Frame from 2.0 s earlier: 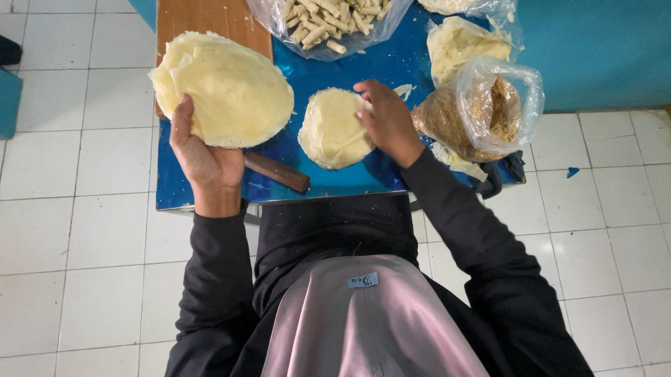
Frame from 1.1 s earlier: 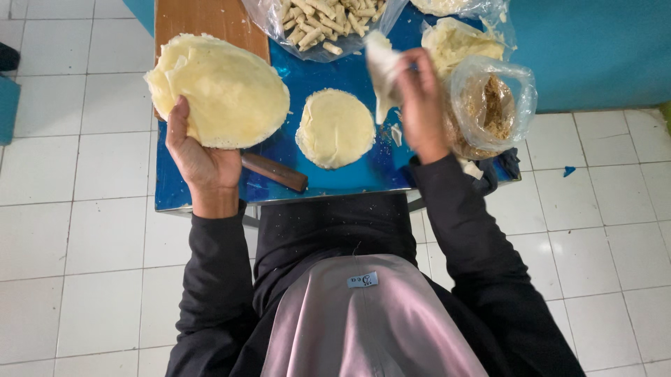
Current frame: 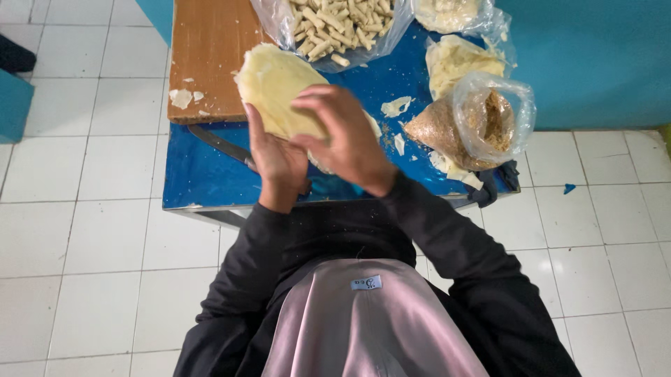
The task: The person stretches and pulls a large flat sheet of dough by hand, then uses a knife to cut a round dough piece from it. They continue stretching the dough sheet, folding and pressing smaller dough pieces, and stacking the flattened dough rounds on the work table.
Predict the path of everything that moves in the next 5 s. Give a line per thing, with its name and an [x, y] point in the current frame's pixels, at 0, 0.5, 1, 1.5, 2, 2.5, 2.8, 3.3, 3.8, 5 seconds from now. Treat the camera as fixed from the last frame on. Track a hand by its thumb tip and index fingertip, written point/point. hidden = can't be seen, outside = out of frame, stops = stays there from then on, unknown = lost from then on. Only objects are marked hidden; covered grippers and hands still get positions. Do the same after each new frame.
stack of pale yellow dough sheets: [283, 92] [296, 103] [286, 105] [228, 109] [244, 103] [301, 97] [318, 123] [304, 132] [253, 125] [300, 90]
thin round dough sheet: hidden [334, 107] [346, 122] [404, 72] [344, 131] [347, 161] [347, 161] [347, 161] [347, 161] hidden
thin round dough sheet: hidden hidden hidden hidden hidden hidden [328, 104] [342, 124] [389, 106] [349, 167]
left hand: [245, 106]/[268, 79] [292, 110]/[276, 88] [267, 112]/[271, 90] [189, 118]/[202, 92] [190, 113]/[215, 82] [268, 115]/[290, 90] [303, 124]/[295, 98] [287, 123]/[287, 101] [218, 126]/[230, 104] [260, 112]/[292, 86]
right hand: [301, 137]/[306, 105] [351, 87]/[345, 88] [365, 109]/[356, 103] [406, 79]/[402, 68] [338, 170]/[328, 151] [300, 135]/[301, 113] [343, 107]/[335, 110] [372, 107]/[344, 111] [412, 90]/[401, 85] [299, 137]/[303, 116]

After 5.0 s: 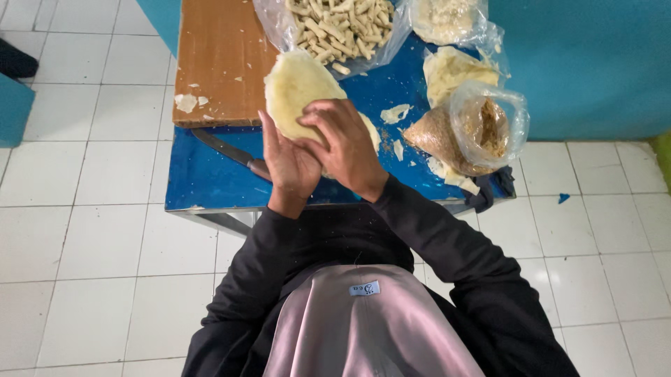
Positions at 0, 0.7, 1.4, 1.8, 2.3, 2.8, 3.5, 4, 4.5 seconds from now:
stack of pale yellow dough sheets: [300, 94] [314, 106] [318, 114] [314, 131] [315, 131] [292, 127] [228, 120] [249, 115] [291, 101]
thin round dough sheet: hidden hidden [331, 135] [338, 121] [338, 129] [341, 118] [343, 140] [342, 139] [366, 133]
left hand: [260, 115]/[293, 91] [299, 123]/[310, 99] [301, 134]/[313, 109] [294, 129]/[310, 113] [298, 126]/[310, 110] [258, 125]/[283, 108] [183, 130]/[201, 102] [208, 123]/[224, 98] [244, 129]/[286, 97]
right hand: [299, 140]/[303, 119] [329, 127]/[326, 130] [327, 129]/[323, 136] [363, 112]/[355, 108] [336, 117]/[326, 108] [370, 117]/[356, 111] [341, 167]/[327, 149] [330, 171]/[323, 147] [298, 136]/[302, 129]

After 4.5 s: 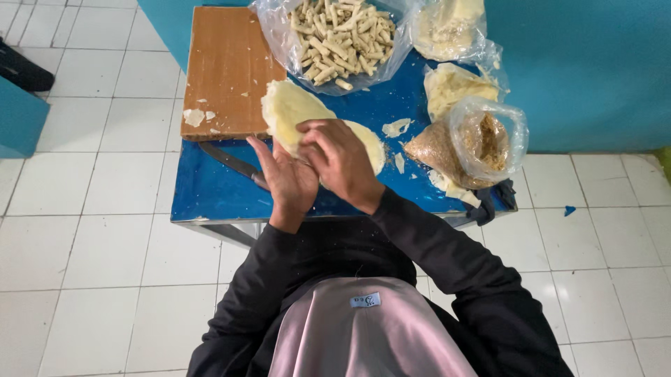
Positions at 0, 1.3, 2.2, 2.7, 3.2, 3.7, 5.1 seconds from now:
stack of pale yellow dough sheets: [295, 115] [314, 149] [234, 130] [271, 121] [297, 133] [286, 137] [329, 153]
thin round dough sheet: hidden [351, 138] [341, 144] [340, 162] [340, 162] [340, 162] hidden
thin round dough sheet: hidden hidden hidden hidden [302, 120] [360, 123] hidden
left hand: [249, 142]/[290, 112] [287, 144]/[300, 128] [189, 144]/[209, 119] [221, 136]/[246, 109] [297, 137]/[289, 114] [260, 139]/[264, 119] [301, 148]/[319, 127]
right hand: [301, 150]/[305, 143] [354, 114]/[350, 111] [349, 174]/[334, 153] [333, 172]/[330, 136] [319, 130]/[300, 115] [395, 104]/[370, 97] [320, 138]/[318, 135]

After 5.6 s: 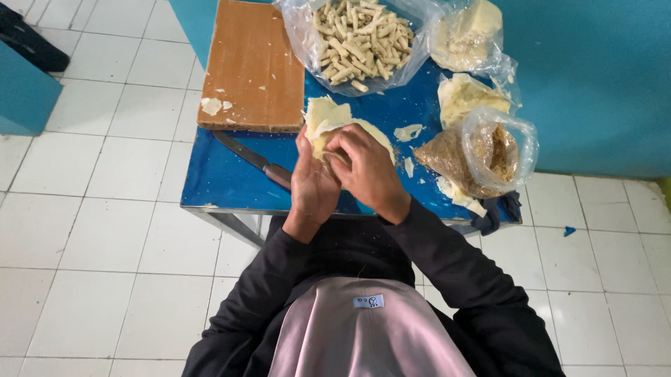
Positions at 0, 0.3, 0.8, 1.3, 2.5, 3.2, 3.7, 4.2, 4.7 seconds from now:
stack of pale yellow dough sheets: [325, 126] [304, 115] [282, 103] [290, 105] stops
thin round dough sheet: hidden [317, 99] [322, 117] [326, 128] [354, 135] [411, 108] [355, 154] hidden hidden
thin round dough sheet: hidden hidden hidden hidden [360, 132] [272, 101] [328, 93] [400, 134] [378, 140]
left hand: [299, 140]/[316, 118] [284, 113]/[284, 93] [290, 109]/[265, 94] [322, 121]/[316, 123] [308, 100]/[313, 112] [214, 88]/[230, 74] [273, 90]/[275, 87] [359, 138]/[359, 129] [333, 137]/[341, 123]
right hand: [328, 158]/[331, 149] [326, 105]/[318, 101] [333, 95]/[330, 92] [336, 121]/[328, 111] [379, 127]/[365, 119] [416, 116]/[409, 104] [340, 184]/[335, 162] [380, 143]/[376, 140] [371, 140]/[376, 132]

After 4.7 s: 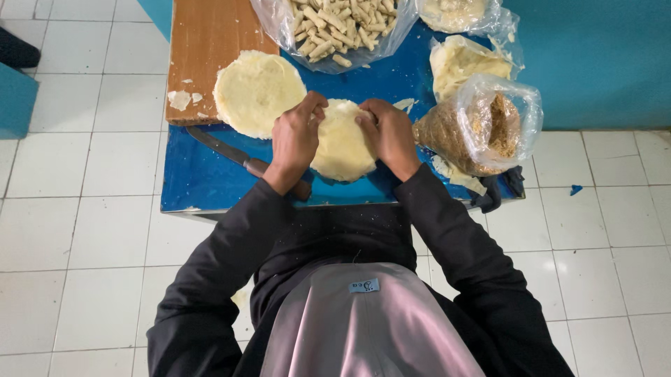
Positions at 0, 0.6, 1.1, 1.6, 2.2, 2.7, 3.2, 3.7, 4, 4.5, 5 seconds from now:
stack of pale yellow dough sheets: [259, 93] [255, 89] [284, 61] [335, 88] [327, 78] [318, 92] [324, 98] [328, 108] [325, 120] [309, 117] [263, 119]
thin round dough sheet: [342, 139] [347, 174] stops
thin round dough sheet: hidden hidden hidden hidden hidden hidden hidden [336, 129] [351, 123] [345, 122] [377, 117]
left hand: [317, 119]/[323, 103] [236, 96]/[214, 89] [253, 65]/[260, 65] [288, 99]/[313, 81] [329, 118]/[318, 80] [322, 123]/[329, 102] [316, 126]/[330, 103] [326, 132]/[334, 117] [315, 143]/[311, 114] [280, 116]/[306, 102] [212, 128]/[236, 101]
right hand: [358, 118]/[364, 108] [262, 125]/[251, 85] [299, 77]/[292, 57] [386, 79]/[367, 67] [344, 108]/[344, 65] [338, 122]/[336, 114] [332, 129]/[336, 123] [344, 118]/[344, 122] [364, 96]/[355, 93] [364, 109]/[353, 105] [426, 98]/[412, 93]

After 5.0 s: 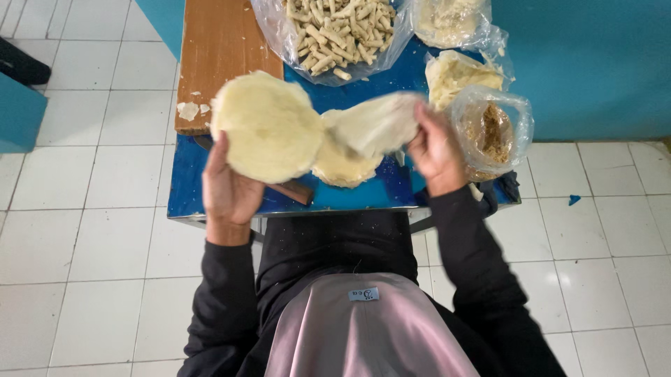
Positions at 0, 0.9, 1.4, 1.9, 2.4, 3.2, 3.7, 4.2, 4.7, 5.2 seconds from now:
stack of pale yellow dough sheets: [267, 127] [274, 119] [314, 106] [323, 135] [322, 133] [277, 137] [216, 135] [250, 129] [305, 99] [319, 112]
thin round dough sheet: [375, 124] [334, 166] [334, 166] [334, 166] [334, 166] [334, 166] hidden hidden hidden hidden
thin round dough sheet: hidden hidden hidden [343, 117] [358, 123] [388, 123] [340, 144] [341, 144] [333, 180] [333, 180]
left hand: [218, 136]/[241, 111] [219, 143]/[256, 113] [281, 131]/[314, 107] [308, 133]/[323, 115] [301, 135]/[319, 120] [238, 145]/[257, 122] [169, 155]/[188, 124] [199, 148]/[224, 117] [277, 123]/[306, 100] [318, 135]/[320, 111]
right hand: [423, 108]/[409, 104] [337, 164]/[334, 137] [322, 143]/[327, 136] [369, 107]/[354, 106] [377, 110]/[364, 104] [445, 109]/[433, 104] [364, 156]/[348, 142] [344, 194]/[334, 162] [304, 149]/[308, 131] [334, 131]/[330, 133]

